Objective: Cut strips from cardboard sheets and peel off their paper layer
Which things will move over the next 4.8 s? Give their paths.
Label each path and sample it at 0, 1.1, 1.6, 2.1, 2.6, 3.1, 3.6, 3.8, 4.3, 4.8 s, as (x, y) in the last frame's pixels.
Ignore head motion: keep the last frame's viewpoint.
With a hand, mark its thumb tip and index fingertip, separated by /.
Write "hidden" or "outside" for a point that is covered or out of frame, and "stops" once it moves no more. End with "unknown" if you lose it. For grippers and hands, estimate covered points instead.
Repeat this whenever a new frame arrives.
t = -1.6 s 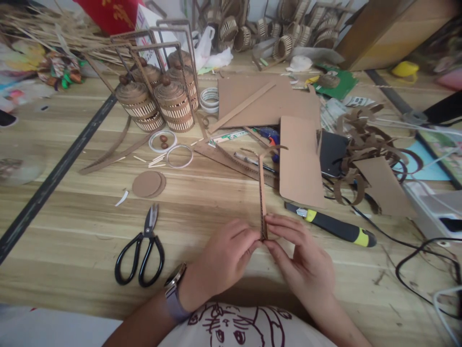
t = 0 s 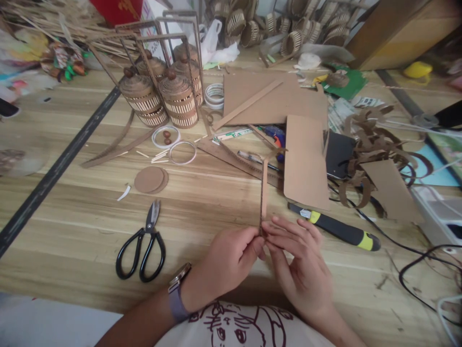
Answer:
corrugated cardboard strip: (263, 212) (266, 213) (265, 220) (265, 221) (261, 224) (257, 227) (265, 231) (267, 230) (265, 229) (269, 229)
curled brown paper layer: (277, 151) (286, 155) (274, 158) (266, 160) (259, 163) (243, 174) (264, 162) (275, 163) (286, 249) (286, 247)
left hand: (264, 238)/(262, 256) (261, 235)/(257, 252) (266, 244)/(264, 250) (268, 246)/(261, 250) (265, 245)/(260, 250) (269, 252)/(260, 255) (273, 256)/(272, 258) (271, 252)/(271, 256) (273, 249)/(265, 252) (268, 244)/(259, 263)
right hand: (272, 240)/(267, 243) (265, 239)/(266, 230) (271, 241)/(284, 234) (272, 243)/(273, 241) (268, 249)/(288, 228) (275, 244)/(280, 228) (277, 254)/(285, 254) (276, 251)/(284, 251) (273, 246)/(272, 246) (274, 242)/(269, 241)

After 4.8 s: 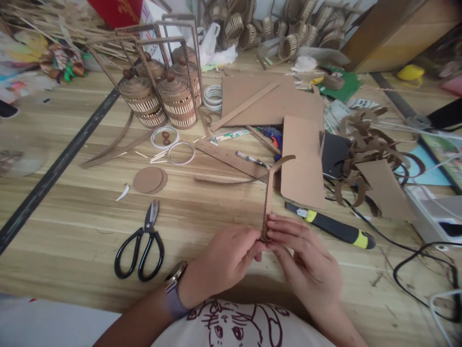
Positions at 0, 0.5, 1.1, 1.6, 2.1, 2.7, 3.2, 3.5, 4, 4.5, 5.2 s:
corrugated cardboard strip: (266, 227) (267, 231) (265, 234) (268, 237) (264, 232) (266, 236) (263, 233) (264, 236) (267, 238) (269, 241) (266, 239)
curled brown paper layer: (282, 245) (284, 249) (289, 257) (296, 252) (290, 261) (300, 260) (295, 268) (302, 260) (305, 267) (313, 256) (312, 261)
left hand: (264, 242)/(256, 261) (267, 251)/(264, 261) (274, 250)/(259, 263) (268, 251)/(261, 270) (263, 243)/(258, 261) (270, 248)/(261, 262) (263, 241)/(267, 251) (263, 245)/(266, 261) (266, 247)/(261, 264) (271, 254)/(264, 275) (269, 248)/(264, 267)
right hand: (270, 240)/(266, 239) (275, 244)/(274, 249) (272, 249)/(269, 251) (279, 247)/(281, 255) (273, 243)/(267, 248) (275, 246)/(277, 252) (272, 241)/(266, 249) (275, 244)/(274, 249) (274, 242)/(268, 247) (280, 245)/(279, 250) (276, 244)/(269, 249)

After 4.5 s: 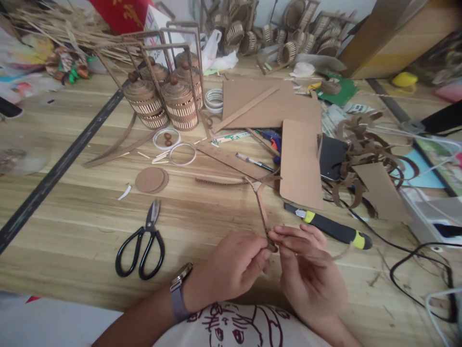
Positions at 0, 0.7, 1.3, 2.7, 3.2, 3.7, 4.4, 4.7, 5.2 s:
corrugated cardboard strip: (269, 239) (265, 237) (268, 246) (263, 236) (266, 240) (263, 234) (263, 235) (264, 236) (260, 233)
curled brown paper layer: (310, 254) (310, 258) (322, 276) (312, 269) (317, 237) (330, 272) (336, 270) (339, 270) (342, 274)
left hand: (270, 251)/(264, 273) (268, 246)/(263, 265) (274, 252)/(263, 265) (260, 239)/(261, 250) (261, 247)/(257, 262) (264, 239)/(263, 255) (267, 241)/(265, 254) (263, 242)/(263, 257) (265, 238)/(266, 249)
right hand: (279, 244)/(278, 248) (275, 242)/(268, 247) (278, 245)/(272, 255) (267, 240)/(263, 243) (285, 237)/(281, 242) (271, 240)/(266, 245) (272, 245)/(269, 249) (272, 242)/(267, 247) (269, 244)/(265, 246)

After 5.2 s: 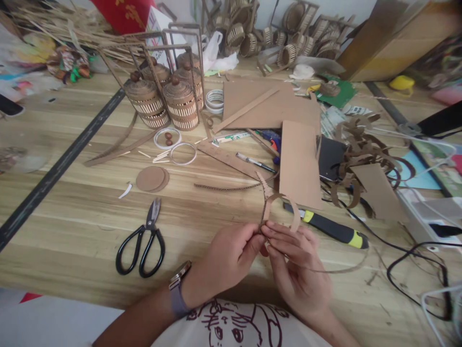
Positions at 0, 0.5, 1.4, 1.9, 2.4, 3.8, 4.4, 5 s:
corrugated cardboard strip: (261, 231) (266, 236) (267, 239) (261, 232) (266, 237) (261, 232) (262, 233) (235, 226)
curled brown paper layer: (341, 271) (336, 247) (345, 261) (349, 273) (352, 259) (349, 260) (345, 243) (318, 203)
left hand: (266, 236)/(266, 247) (261, 242)/(261, 260) (264, 243)/(261, 261) (264, 236)/(262, 251) (263, 244)/(259, 262) (263, 236)/(259, 253) (263, 240)/(260, 256) (252, 213)/(249, 206)
right hand: (269, 242)/(265, 244) (281, 240)/(281, 241) (277, 240)/(273, 244) (270, 239)/(265, 244) (279, 242)/(273, 242) (270, 238)/(266, 239) (287, 232)/(283, 235) (311, 224)/(303, 224)

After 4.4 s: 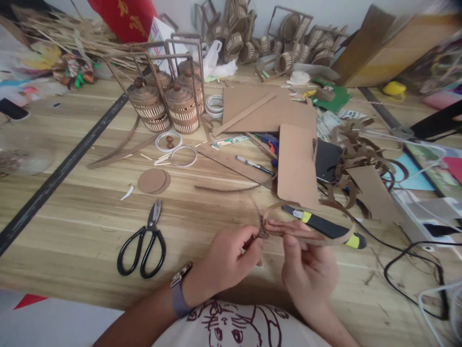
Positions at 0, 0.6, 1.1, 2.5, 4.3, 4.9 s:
corrugated cardboard strip: (261, 233) (234, 226) (217, 230) (229, 221) (258, 235) (258, 235)
corrugated cardboard strip: (234, 190) (234, 190) (229, 191) (226, 217) (249, 245) (249, 245)
curled brown paper layer: (339, 240) (311, 203) (273, 186) (305, 127) (293, 123) (293, 123)
left hand: (261, 239)/(259, 255) (251, 212)/(248, 206) (215, 202)/(223, 214) (231, 206)/(232, 206) (220, 260)/(218, 263) (161, 235)/(167, 235)
right hand: (284, 231)/(281, 233) (308, 223)/(300, 223) (248, 189)/(247, 191) (298, 137)/(301, 129) unknown

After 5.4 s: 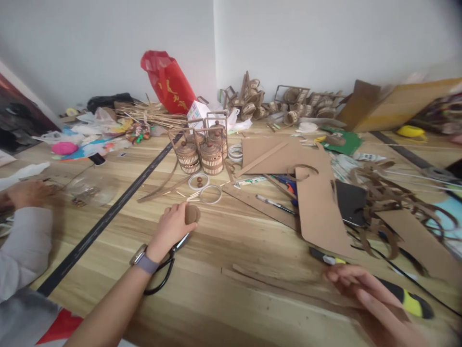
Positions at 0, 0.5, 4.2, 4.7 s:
stack of cardboard discs: (191, 214) (222, 221) (248, 233) (248, 233)
white tape roll: (235, 150) (235, 150) (311, 276) (309, 291)
left hand: (193, 223)/(187, 204) (222, 231)/(217, 208) (280, 252)/(276, 264) (300, 275)/(290, 288)

